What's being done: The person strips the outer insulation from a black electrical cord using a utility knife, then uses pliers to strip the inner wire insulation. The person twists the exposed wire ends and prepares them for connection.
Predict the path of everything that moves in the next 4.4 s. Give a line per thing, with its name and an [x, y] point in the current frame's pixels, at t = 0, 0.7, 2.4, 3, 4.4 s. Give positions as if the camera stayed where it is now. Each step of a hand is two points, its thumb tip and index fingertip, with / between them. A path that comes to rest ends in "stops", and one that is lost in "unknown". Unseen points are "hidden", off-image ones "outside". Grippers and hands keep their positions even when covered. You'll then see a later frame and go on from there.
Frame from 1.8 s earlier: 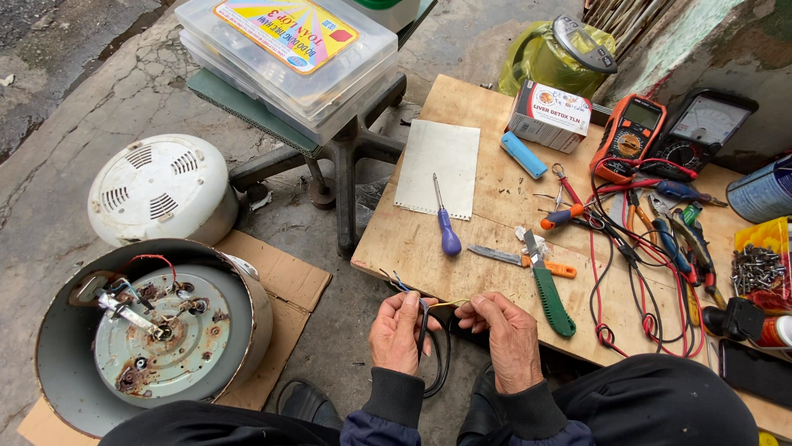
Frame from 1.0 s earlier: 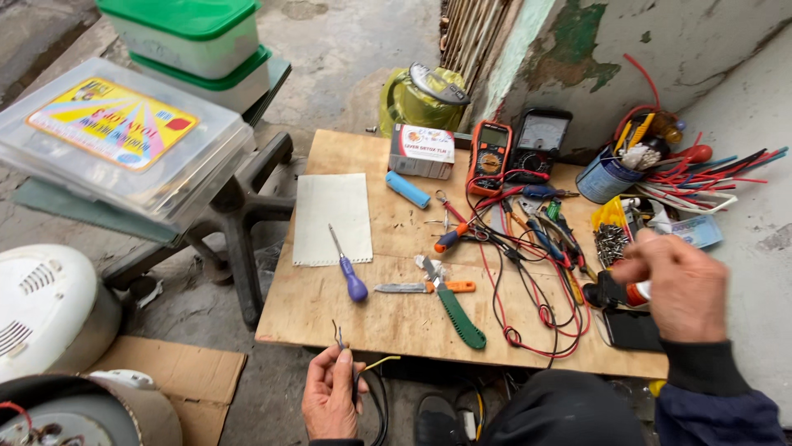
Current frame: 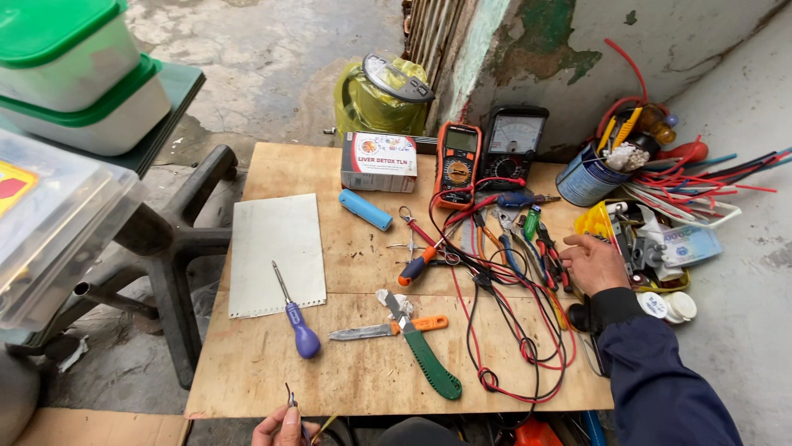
black electrical cord: [321, 433] [334, 429] [329, 435] [331, 438] [339, 445]
yellow-handled wire stripper pliers: [556, 301] [556, 301] [546, 289] [612, 240] [585, 326]
right hand: [573, 250]/[561, 246] [546, 308]/[536, 297] [535, 279]/[552, 272] [611, 216]/[629, 214] [589, 288]/[573, 292]

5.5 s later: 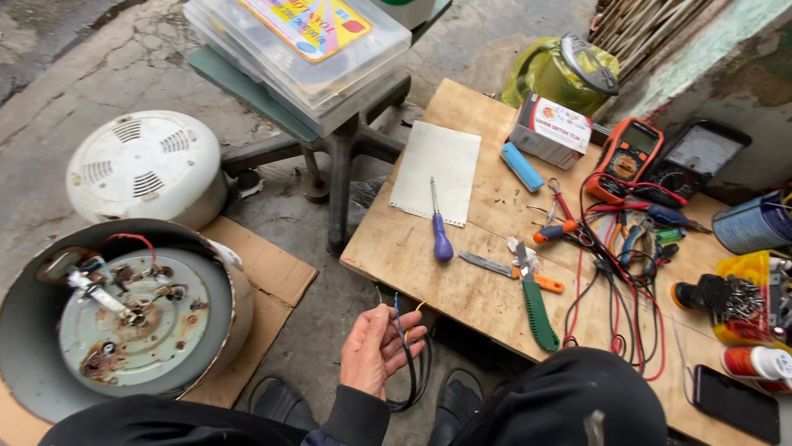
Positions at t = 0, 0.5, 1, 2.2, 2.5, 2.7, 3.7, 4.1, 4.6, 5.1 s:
black electrical cord: [416, 365] [412, 359] [412, 359] [409, 361] [410, 363] [410, 365] [413, 360] [421, 364] [423, 348] [425, 343]
yellow-handled wire stripper pliers: hidden hidden [435, 342] [437, 338] [439, 339] [438, 339] [441, 335] [448, 339] [454, 330] [455, 328]
left hand: [382, 308]/[394, 313] [392, 307]/[402, 298] [405, 315]/[409, 301] [411, 321]/[414, 316] [413, 322]/[416, 316] [413, 323]/[416, 317] [414, 321]/[416, 323] [418, 315]/[422, 329] [426, 309]/[441, 315] [427, 308]/[448, 310]

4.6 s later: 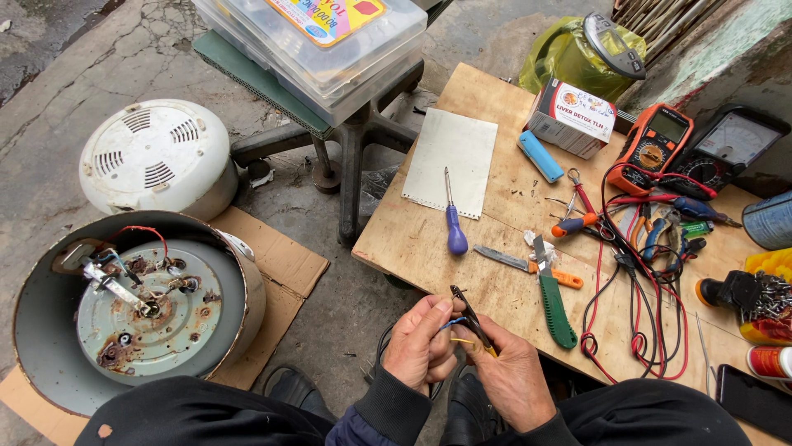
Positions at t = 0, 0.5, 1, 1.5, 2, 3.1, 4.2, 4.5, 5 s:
black electrical cord: [443, 341] [445, 336] [449, 346] [444, 334] [446, 335] [444, 337] [437, 352] stops
yellow-handled wire stripper pliers: [474, 322] [475, 321] [530, 289] [501, 305] [518, 296] [506, 302] [469, 333] stops
left hand: [446, 302]/[462, 308] [448, 301]/[469, 302] [452, 314]/[467, 319] [442, 312]/[450, 317] [462, 324]/[464, 323] [455, 319]/[457, 320] [444, 315]/[445, 313] stops
right hand: [456, 334]/[451, 320] [458, 331]/[456, 344] [515, 278]/[500, 272] [467, 320]/[467, 300] [482, 306]/[484, 292] [478, 313]/[477, 301] [461, 344]/[473, 319] stops

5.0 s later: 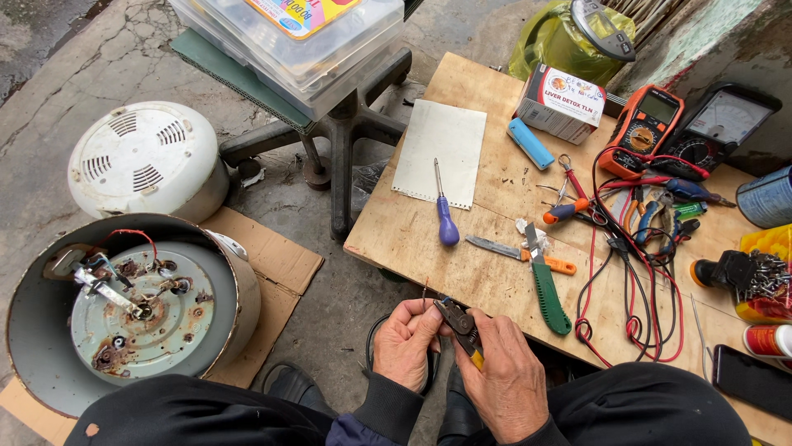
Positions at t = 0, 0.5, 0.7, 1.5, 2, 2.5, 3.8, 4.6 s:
black electrical cord: [432, 349] [432, 350] [433, 350] [435, 351] [437, 355] [438, 368] [436, 361] [405, 339]
yellow-handled wire stripper pliers: [460, 328] [461, 329] [460, 329] [466, 333] [465, 330] [468, 338] [456, 326] [526, 264]
left hand: [436, 308]/[435, 306] [438, 311]/[436, 310] [436, 311]/[436, 311] [442, 312]/[441, 314] [443, 314]/[445, 316] [441, 319]/[440, 331] [434, 304]/[446, 312] [442, 335]/[456, 332]
right hand: [455, 337]/[470, 311] [446, 338]/[466, 324] [445, 339]/[462, 324] [455, 341]/[468, 335] [463, 341]/[473, 327] [459, 342]/[475, 336] [441, 333]/[439, 361] [514, 249]/[516, 256]

